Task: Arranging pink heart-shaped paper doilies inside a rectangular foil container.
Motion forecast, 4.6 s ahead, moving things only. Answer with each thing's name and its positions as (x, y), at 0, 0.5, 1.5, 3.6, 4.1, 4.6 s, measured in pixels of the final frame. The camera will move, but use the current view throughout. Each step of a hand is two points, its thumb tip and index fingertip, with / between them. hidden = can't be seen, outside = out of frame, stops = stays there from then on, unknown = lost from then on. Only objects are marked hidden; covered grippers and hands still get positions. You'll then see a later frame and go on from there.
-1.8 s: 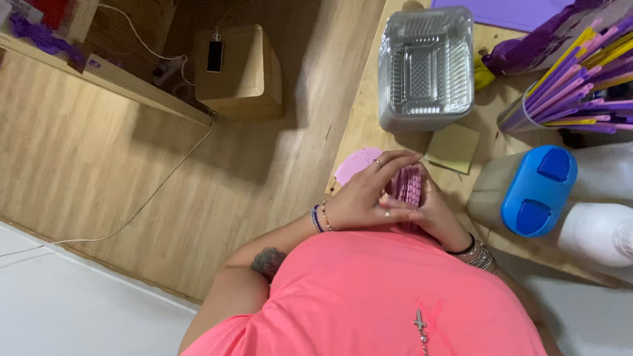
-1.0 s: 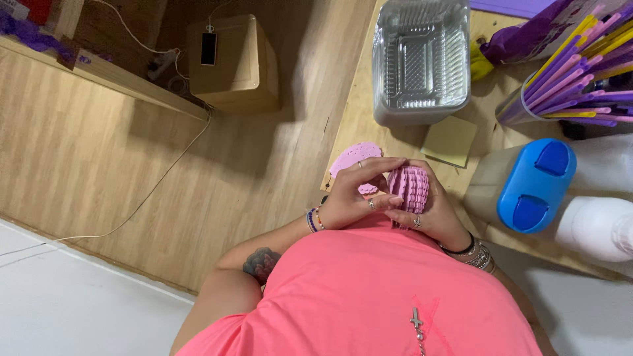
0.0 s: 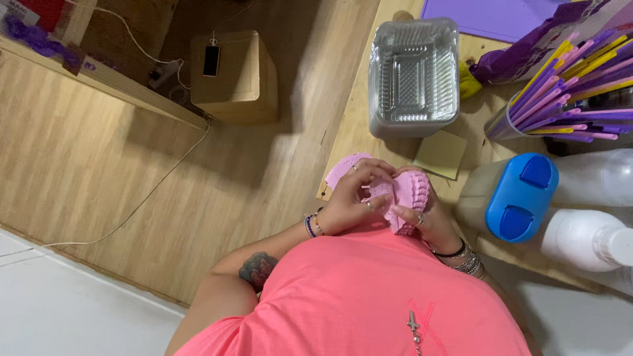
stack of pink heart doilies: (411, 198) (415, 195) (416, 195) (411, 204) (410, 198) (398, 206)
pink heart paper doily: (386, 194) (399, 194) (393, 196) (354, 180) stops
left hand: (392, 200)/(391, 185) (402, 203)/(401, 170) (397, 202)/(396, 186) unknown
right hand: (391, 211)/(400, 174) (392, 203)/(407, 171) (395, 202)/(411, 171) (401, 214)/(402, 188) (400, 208)/(407, 179) (382, 222)/(383, 188)

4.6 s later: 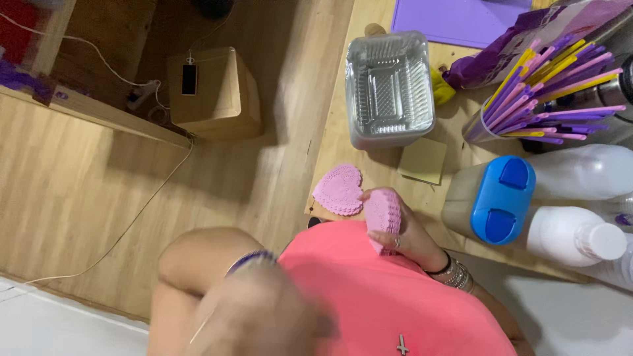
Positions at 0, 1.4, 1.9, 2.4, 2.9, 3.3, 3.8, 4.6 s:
stack of pink heart doilies: (383, 219) (392, 203) (390, 204) (379, 201) (373, 213) (372, 224) (372, 225) (374, 229)
left hand: (243, 317)/(244, 327) (327, 186)/(331, 148) (332, 227)/(328, 175) (332, 217)/(330, 176) (366, 231)/(365, 187) (368, 242)/(371, 201) (361, 241)/(368, 203) (360, 241)/(370, 205)
right hand: (368, 237)/(367, 201) (377, 206)/(381, 189) (374, 207)/(374, 193) (361, 212)/(363, 195) (358, 241)/(369, 195) (347, 258)/(364, 206) (348, 257)/(365, 208) (350, 261)/(367, 212)

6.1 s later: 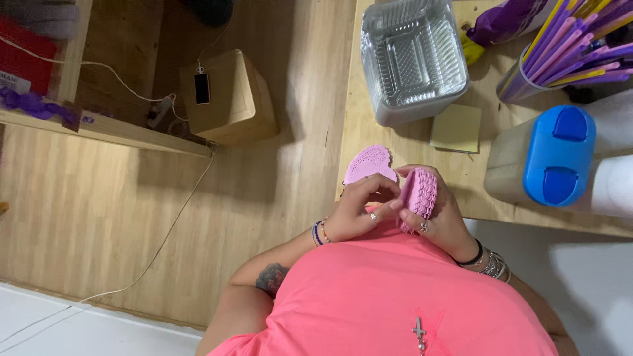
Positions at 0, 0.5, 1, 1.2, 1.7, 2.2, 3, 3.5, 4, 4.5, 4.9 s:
stack of pink heart doilies: (420, 196) (418, 198) (414, 200) (412, 200) (411, 198) (412, 197) (412, 199) (413, 200) (432, 193) (441, 186) (439, 186)
pink heart paper doily: (405, 195) (404, 195) (400, 200) (396, 201) (394, 199) (395, 199) (400, 195) (398, 197) (386, 180) (374, 167) (377, 171)
left hand: (400, 209)/(401, 197) (402, 204)/(399, 205) (396, 203)/(396, 209) (397, 200)/(397, 211) (396, 198)/(395, 209) (394, 198)/(393, 209) (396, 213)/(396, 208) (402, 207)/(403, 205) (370, 178)/(369, 171) (354, 156)/(361, 151) (375, 162)/(375, 148)
right hand: (398, 217)/(405, 174) (399, 216)/(403, 176) (395, 217)/(399, 181) (392, 216)/(398, 182) (390, 214)/(396, 178) (390, 214)/(397, 179) (392, 218)/(397, 179) (390, 213)/(393, 179) (412, 200)/(421, 173) (423, 191)/(440, 162) (434, 188)/(445, 160)

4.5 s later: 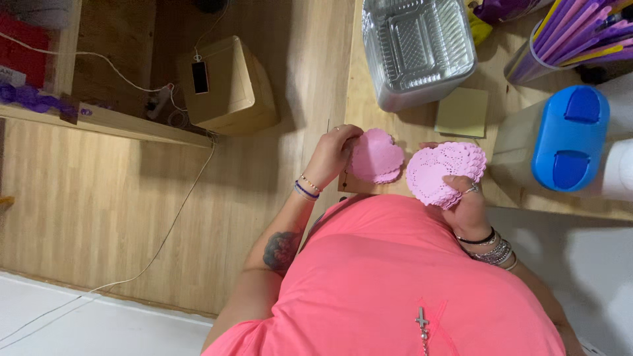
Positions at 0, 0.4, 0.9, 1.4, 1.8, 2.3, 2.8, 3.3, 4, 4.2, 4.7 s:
stack of pink heart doilies: (445, 173) (443, 173) (436, 175) (436, 178) (443, 177) (441, 171) (433, 175) (420, 178) (404, 190) (403, 189) (402, 183)
pink heart paper doily: hidden hidden hidden hidden (417, 167) (375, 156) (377, 138) stops
left hand: (356, 144)/(362, 139) (377, 150)/(377, 135) (427, 219)/(436, 149) (419, 206)/(428, 157) (404, 175)/(398, 177) (355, 160)/(353, 150) (409, 200)/(409, 150) (407, 216)/(413, 156) (389, 180)/(397, 167) (388, 174)/(389, 171) (392, 166)/(393, 164)
right hand: (427, 178)/(444, 148) (438, 175)/(450, 146) (410, 193)/(436, 156) (402, 193)/(427, 152) (416, 184)/(432, 158) (443, 172)/(440, 147) (418, 186)/(428, 156) (397, 209)/(414, 160) (381, 217)/(393, 168) (380, 215)/(387, 163) (380, 208)/(386, 158)

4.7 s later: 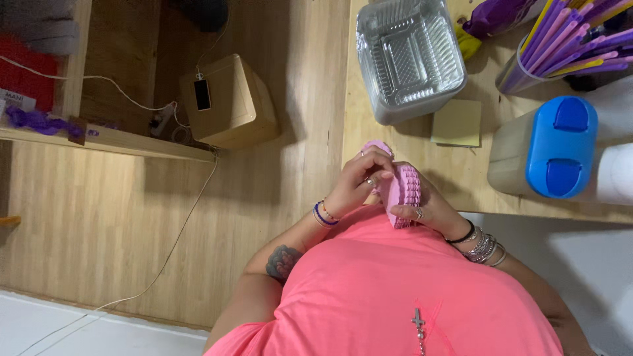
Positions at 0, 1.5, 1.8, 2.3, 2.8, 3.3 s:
stack of pink heart doilies: (403, 194) (419, 185) (420, 187) (426, 193) (434, 184) (436, 177)
pink heart paper doily: hidden hidden (408, 182) (411, 188) (393, 179) (375, 169)
left hand: (392, 178)/(393, 176) (407, 187)/(411, 158) (412, 200)/(405, 183) (414, 202)/(407, 197) (383, 176)/(384, 178) (361, 172)/(362, 156)
right hand: (382, 218)/(386, 169) (400, 213)/(408, 167) (401, 211)/(406, 167) (401, 212)/(408, 170) (418, 185)/(424, 156) (420, 181)/(428, 150)

